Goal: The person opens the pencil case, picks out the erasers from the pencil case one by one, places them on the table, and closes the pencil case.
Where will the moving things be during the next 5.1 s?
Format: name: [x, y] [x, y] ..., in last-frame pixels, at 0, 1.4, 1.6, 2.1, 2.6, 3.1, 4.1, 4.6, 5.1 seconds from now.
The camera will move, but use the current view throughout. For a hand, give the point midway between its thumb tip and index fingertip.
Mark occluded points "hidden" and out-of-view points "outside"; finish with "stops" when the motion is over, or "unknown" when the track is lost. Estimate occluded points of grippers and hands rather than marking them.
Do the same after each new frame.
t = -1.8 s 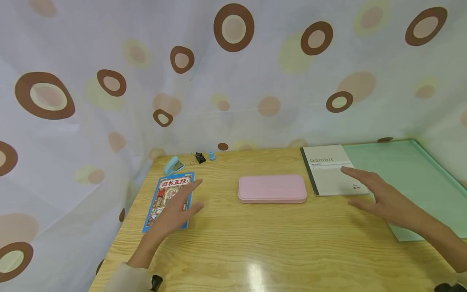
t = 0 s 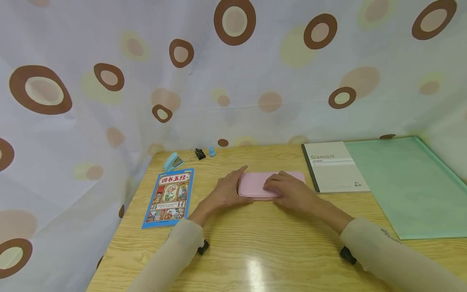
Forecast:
right hand: [272, 194] [273, 190] [273, 189] [278, 191] [284, 179] [299, 152] [300, 151] [302, 155] [281, 178]

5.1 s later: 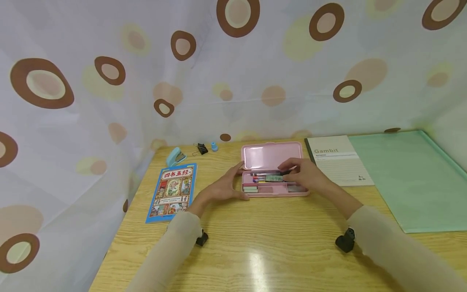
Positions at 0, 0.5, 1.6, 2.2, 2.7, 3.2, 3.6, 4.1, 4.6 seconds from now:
green patterned eraser: [274, 178] [274, 178] [305, 165] [338, 192] [339, 201] stops
right hand: [284, 173] [282, 178] [314, 164] [344, 186] [344, 195] [333, 180] [313, 180] [303, 185] [303, 187]

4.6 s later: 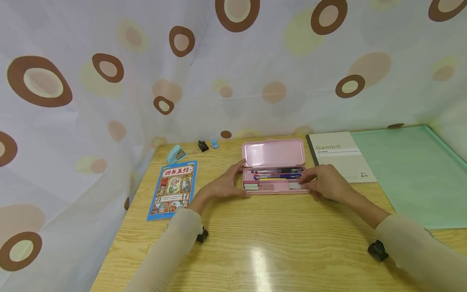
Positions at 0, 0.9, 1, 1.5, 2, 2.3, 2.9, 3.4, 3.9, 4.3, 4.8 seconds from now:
white eraser: [297, 186] [297, 186] [298, 186] [298, 187] [304, 182] [321, 178] [359, 208] [358, 214] stops
right hand: [304, 184] [302, 183] [302, 184] [302, 185] [307, 178] [324, 174] [362, 201] [360, 205] [348, 188] [307, 181] [279, 186]

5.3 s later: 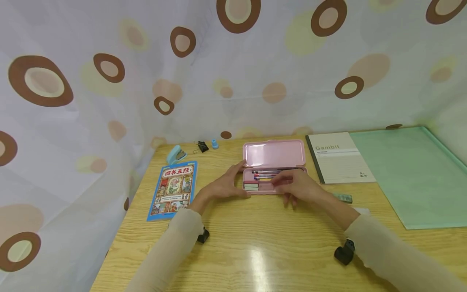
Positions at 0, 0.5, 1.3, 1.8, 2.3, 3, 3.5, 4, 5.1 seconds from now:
light pink eraser: [266, 187] [267, 187] [295, 180] [335, 201] [330, 208] stops
right hand: [277, 185] [275, 186] [303, 176] [341, 193] [334, 199] [319, 177] [272, 180] [261, 181] [263, 174]

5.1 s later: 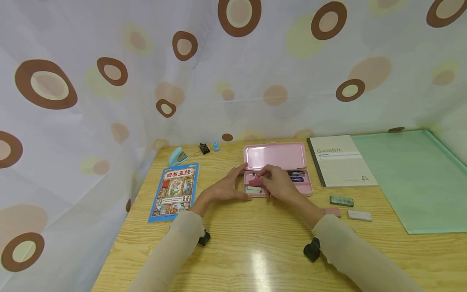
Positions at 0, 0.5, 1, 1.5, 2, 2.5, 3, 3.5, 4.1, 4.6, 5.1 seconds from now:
dark pink eraser: [256, 182] [272, 178] [322, 181] [350, 192] stops
right hand: [264, 176] [280, 174] [327, 176] [354, 186] [348, 173] [277, 184] [262, 186] [262, 186] [262, 185] [262, 186] [267, 182]

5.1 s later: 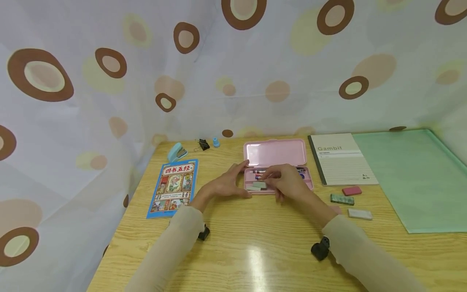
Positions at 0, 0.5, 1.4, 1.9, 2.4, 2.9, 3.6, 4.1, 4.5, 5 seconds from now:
pale green eraser: [259, 185] [261, 185] [325, 196] [368, 203] stops
right hand: [268, 180] [269, 184] [345, 178] [371, 193] [366, 181] [302, 181] [263, 184] [263, 184] [262, 183] [265, 181]

